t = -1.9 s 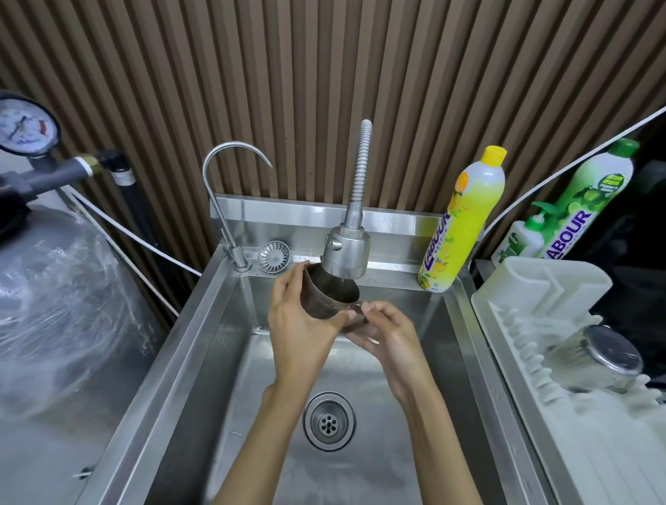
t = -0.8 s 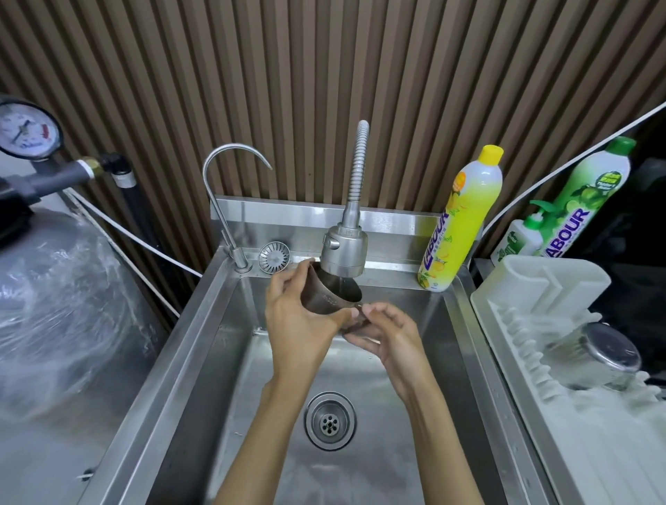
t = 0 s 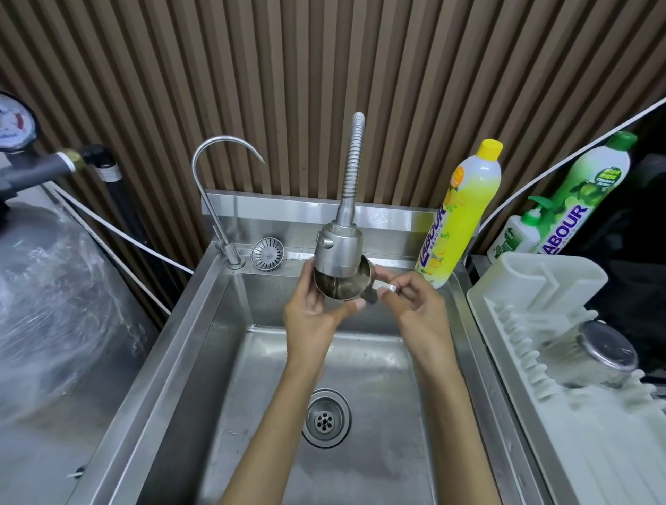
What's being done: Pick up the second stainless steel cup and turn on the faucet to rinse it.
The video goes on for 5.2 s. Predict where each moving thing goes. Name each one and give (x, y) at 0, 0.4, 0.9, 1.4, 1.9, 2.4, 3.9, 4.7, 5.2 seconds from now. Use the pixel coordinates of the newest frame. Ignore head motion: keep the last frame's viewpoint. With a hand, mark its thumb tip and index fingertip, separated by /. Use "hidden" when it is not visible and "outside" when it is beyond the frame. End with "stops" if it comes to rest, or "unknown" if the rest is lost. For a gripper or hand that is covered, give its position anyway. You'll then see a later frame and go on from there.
stainless steel cup with handle: (344, 285) (315, 296) (362, 314) (317, 297) (364, 312) (322, 289) (335, 329) (316, 290) (361, 322)
left hand: (366, 310)/(332, 259) (347, 305)/(314, 263) (361, 327)/(353, 289) (352, 302)/(317, 257) (364, 322)/(351, 286) (355, 308)/(318, 251) (359, 316)/(331, 293) (349, 303)/(318, 250) (350, 326)/(341, 300)
right hand: (380, 289)/(389, 295) (355, 304)/(352, 309) (379, 307)/(389, 316) (359, 296)/(366, 305) (382, 296)/(397, 310) (354, 298)/(361, 306) (362, 299)/(371, 311) (353, 293)/(359, 305) (374, 293)/(392, 309)

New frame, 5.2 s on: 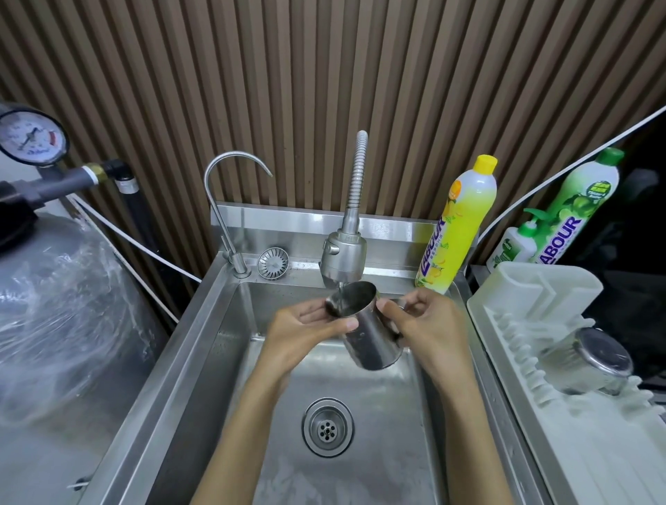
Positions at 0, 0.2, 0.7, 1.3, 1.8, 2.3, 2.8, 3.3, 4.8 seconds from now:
stainless steel cup with handle: (365, 326) (365, 295) (321, 302) (326, 308) (372, 278) (356, 313) (336, 303) (372, 333) (333, 304)
left hand: (355, 329)/(346, 305) (363, 325)/(343, 281) (347, 308)/(322, 268) (332, 343)/(332, 320) (339, 339)/(337, 327) (371, 349)/(353, 307) (362, 321)/(323, 266) (383, 330)/(366, 315) (363, 310)/(314, 262)
right hand: (377, 298)/(395, 313) (383, 292)/(399, 300) (354, 304)/(362, 315) (340, 297)/(341, 290) (357, 322)/(347, 300) (379, 317)/(396, 320) (365, 312)/(374, 320) (382, 299)/(402, 315) (364, 308)/(367, 318)

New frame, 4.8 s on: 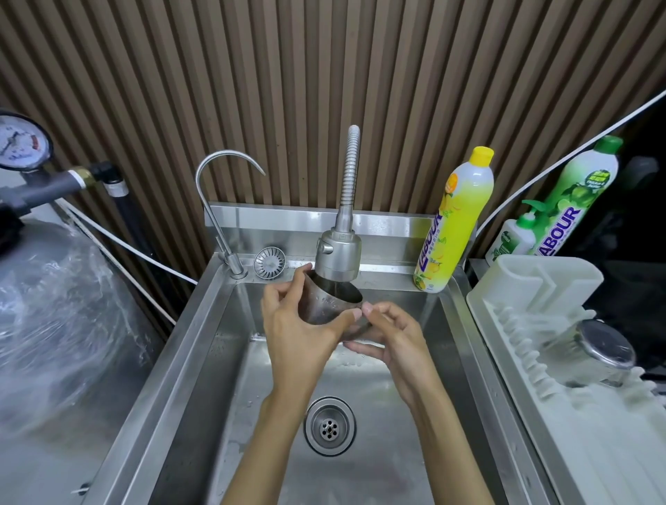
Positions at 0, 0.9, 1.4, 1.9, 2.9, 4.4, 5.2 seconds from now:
stainless steel cup with handle: (329, 304) (328, 293) (359, 331) (336, 288) (341, 287) (322, 319) (321, 284)
left hand: (360, 309)/(309, 262) (361, 307)/(314, 256) (369, 319)/(353, 302) (362, 313)/(322, 256) (365, 311)/(335, 262) (350, 300)/(320, 279) (348, 305)/(309, 250)
right hand: (361, 306)/(364, 317) (364, 292)/(374, 302) (377, 294)/(394, 309) (368, 295)/(379, 301) (374, 292)/(385, 298) (354, 294)/(359, 304) (354, 290)/(361, 296)

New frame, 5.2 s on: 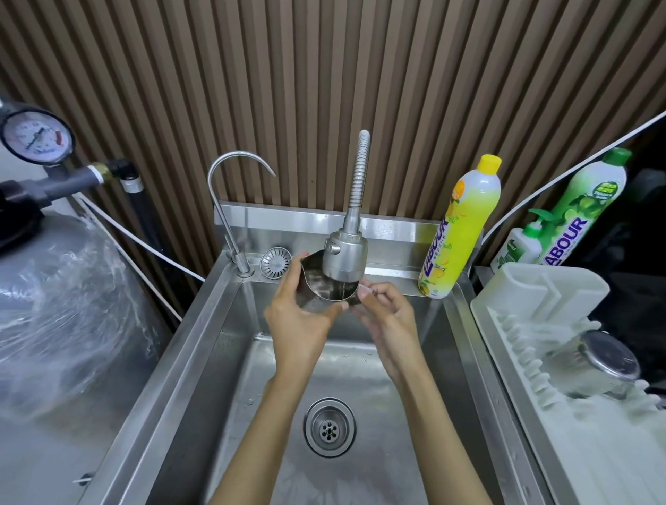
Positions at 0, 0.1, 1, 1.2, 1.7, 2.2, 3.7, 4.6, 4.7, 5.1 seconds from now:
stainless steel cup with handle: (326, 284) (319, 291) (335, 288) (328, 310) (376, 307) (331, 287) (339, 331) (322, 296) (323, 311) (369, 323)
left hand: (352, 305)/(315, 250) (349, 306)/(309, 256) (365, 301)/(318, 251) (361, 304)/(327, 275) (375, 330)/(360, 294) (352, 307)/(326, 250) (358, 308)/(333, 296) (349, 300)/(309, 252) (346, 300)/(319, 263) (367, 327)/(354, 300)
right hand: (358, 292)/(365, 297) (353, 296)/(358, 303) (365, 283)/(374, 290) (361, 294)/(367, 303) (390, 293)/(405, 301) (359, 298)/(361, 303) (367, 298)/(376, 313) (356, 291)/(362, 301) (357, 293)/(363, 304) (383, 295)/(398, 309)

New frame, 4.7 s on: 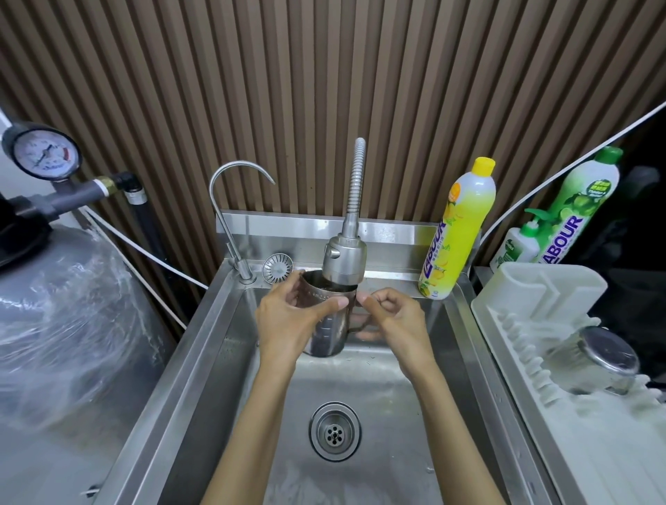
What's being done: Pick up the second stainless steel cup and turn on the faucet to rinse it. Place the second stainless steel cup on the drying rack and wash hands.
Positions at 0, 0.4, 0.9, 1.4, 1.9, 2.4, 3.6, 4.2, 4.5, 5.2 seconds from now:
stainless steel cup with handle: (326, 314) (371, 325) (336, 287) (364, 328) (344, 297) (354, 334) (331, 339) (382, 300) (522, 327) (633, 414)
left hand: (347, 303)/(320, 268) (368, 329)/(355, 303) (356, 298)/(324, 246) (358, 326)/(349, 299) (369, 299)/(340, 258) (346, 287)/(349, 307) (336, 309)/(333, 325) (360, 289)/(375, 289) (496, 322)/(494, 301) (603, 397)/(625, 385)
right hand: (358, 296)/(365, 307) (384, 297)/(399, 311) (369, 289)/(375, 295) (378, 297)/(392, 310) (380, 288)/(384, 296) (385, 311)/(389, 327) (327, 368)/(341, 308) (359, 318)/(398, 279) (497, 327)/(549, 304) (598, 405)/outside

